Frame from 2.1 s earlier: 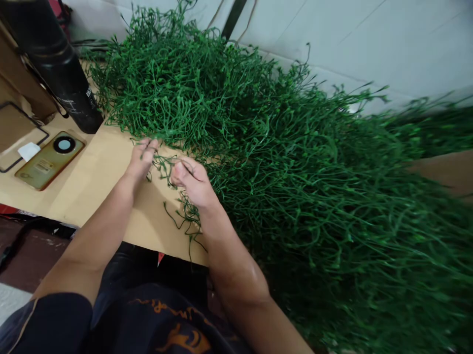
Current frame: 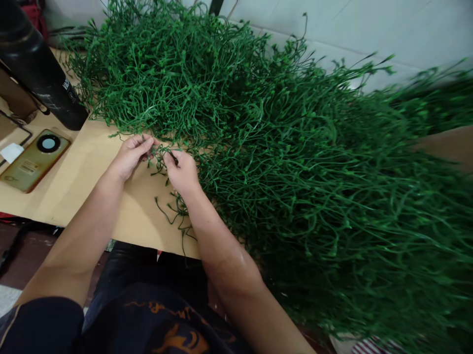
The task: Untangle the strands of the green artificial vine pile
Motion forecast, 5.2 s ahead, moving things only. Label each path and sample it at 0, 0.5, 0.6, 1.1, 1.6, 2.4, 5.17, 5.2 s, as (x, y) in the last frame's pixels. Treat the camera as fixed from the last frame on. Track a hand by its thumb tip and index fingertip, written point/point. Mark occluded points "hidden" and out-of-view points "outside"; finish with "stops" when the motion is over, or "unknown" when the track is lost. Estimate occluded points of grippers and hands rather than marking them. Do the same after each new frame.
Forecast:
small tangled bunch of green vine strands: (157, 159) (147, 165) (147, 165) (154, 160) (156, 166) (157, 160) (165, 163) (166, 163)
left hand: (155, 138)/(154, 144) (145, 126)/(143, 141) (142, 124)/(141, 140) (143, 123)/(143, 140) (155, 142)/(159, 151) (137, 122)/(143, 135) (170, 161)/(167, 164) (170, 161)/(167, 163)
right hand: (163, 154)/(164, 162) (148, 170)/(155, 176) (147, 174)/(154, 181) (177, 146)/(178, 158) (373, 151)/(374, 127) (180, 208)/(179, 196) (169, 129)/(173, 137) (171, 130)/(173, 136)

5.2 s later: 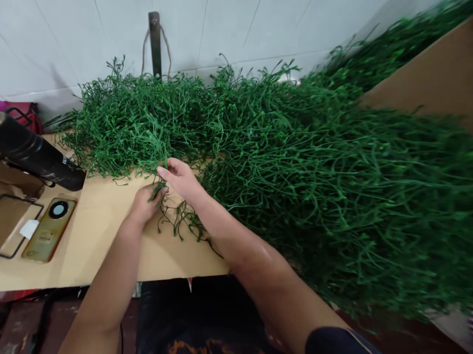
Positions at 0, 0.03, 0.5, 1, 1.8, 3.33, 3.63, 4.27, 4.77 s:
small tangled bunch of green vine strands: (163, 195) (164, 195) (164, 197) (150, 200) (153, 197) (153, 202) (151, 205) (150, 209) (155, 205)
left hand: (167, 192)/(166, 194) (167, 192)/(165, 194) (151, 176)/(151, 176) (142, 173)/(138, 176) (158, 180)/(150, 182) (151, 181)/(150, 188) (146, 178)/(143, 186) (154, 176)/(151, 185) (160, 180)/(158, 187)
right hand: (156, 168)/(161, 173) (158, 168)/(161, 173) (152, 175)/(151, 187) unknown

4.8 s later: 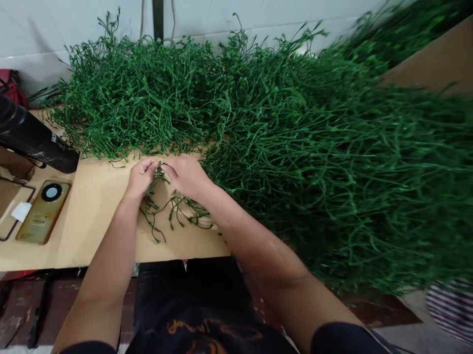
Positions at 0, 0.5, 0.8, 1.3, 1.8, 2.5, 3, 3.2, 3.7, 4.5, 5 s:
single green vine strand: hidden (170, 176) (172, 173) (172, 239) hidden hidden hidden hidden hidden hidden hidden
left hand: (159, 163)/(157, 170) (161, 167)/(164, 173) (157, 164)/(161, 169) (146, 160)/(148, 166) (149, 158)/(150, 165) (157, 157)/(155, 168) (159, 157)/(154, 166) (141, 149)/(139, 162) (148, 154)/(147, 161) (146, 155)/(146, 155) (147, 152)/(147, 156)
right hand: (163, 167)/(164, 171) (177, 177)/(181, 189) (184, 176)/(186, 187) (201, 222)/(200, 243) (242, 158)/(240, 144) (163, 168)/(163, 176) (165, 175)/(166, 183) (151, 209)/(153, 216) (268, 149)/(284, 122) (141, 182)/(143, 168) (151, 176)/(151, 172)

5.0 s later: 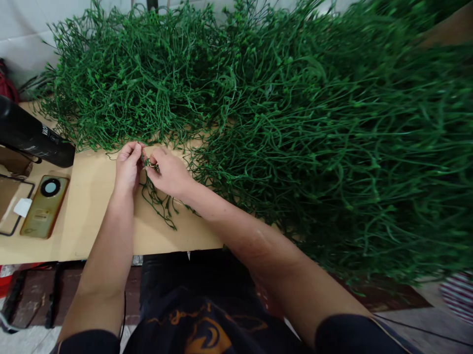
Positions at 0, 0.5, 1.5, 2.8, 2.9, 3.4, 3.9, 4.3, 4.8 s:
small tangled bunch of green vine strands: (152, 183) (158, 178) (157, 177) (156, 174) (160, 177) (158, 179) (159, 177) (155, 169) (155, 167)
left hand: (142, 143)/(143, 147) (154, 148)/(149, 150) (151, 151)/(152, 152) (152, 150)/(150, 151) (159, 152)/(157, 154) (135, 147)/(137, 148) (143, 143)/(143, 148) (151, 144)/(146, 151) (149, 143)/(147, 150)
right hand: (148, 167)/(148, 163) (156, 153)/(158, 157) (158, 176)/(166, 185) (161, 171)/(156, 175) (166, 175)/(163, 180) (228, 177)/(224, 190) unknown

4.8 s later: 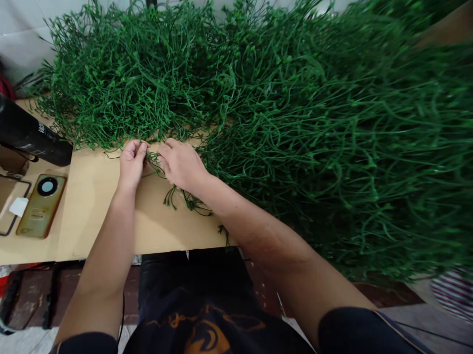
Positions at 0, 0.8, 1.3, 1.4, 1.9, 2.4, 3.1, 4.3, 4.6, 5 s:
small tangled bunch of green vine strands: (154, 165) (158, 165) (161, 166) (161, 168) (160, 172) (158, 174) (161, 162) (159, 177) (165, 179) (160, 176)
left hand: (148, 141)/(146, 148) (151, 150)/(149, 147) (151, 150)/(145, 148) (150, 147)/(145, 148) (157, 151)/(154, 157) (143, 145)/(142, 151) (157, 146)/(153, 154) (139, 144)/(136, 154) (152, 147)/(152, 154) (154, 149)/(154, 154)
right hand: (162, 157)/(158, 156) (161, 146)/(165, 153) (167, 141)/(166, 153) (170, 137)/(168, 150) (160, 142)/(168, 162) (254, 129)/(248, 156) (154, 167)/(155, 155) (376, 157)/(355, 189) (370, 135)/(348, 120) (156, 167)/(155, 165)

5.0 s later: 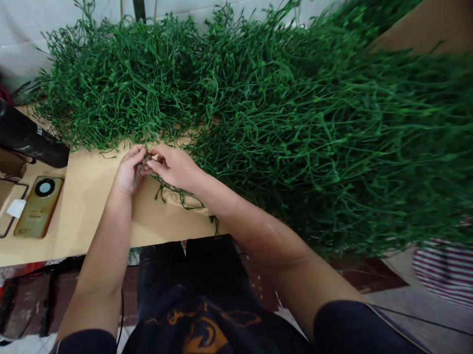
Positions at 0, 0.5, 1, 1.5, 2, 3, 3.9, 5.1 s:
small tangled bunch of green vine strands: (154, 172) (154, 176) (144, 166) (142, 170) (133, 173) (152, 156) (154, 162) (149, 168)
left hand: (147, 147)/(147, 152) (151, 145)/(147, 155) (128, 145)/(128, 152) (96, 140)/(102, 148) (92, 142)/(97, 151) (120, 136)/(138, 135) (150, 146)/(153, 154) (136, 148)/(140, 153)
right hand: (149, 164)/(149, 163) (158, 161)/(161, 171) (142, 188)/(141, 199) (239, 153)/(241, 146) (134, 185)/(131, 178) (154, 160)/(158, 162) (153, 167)/(155, 168) (163, 189)/(160, 195)

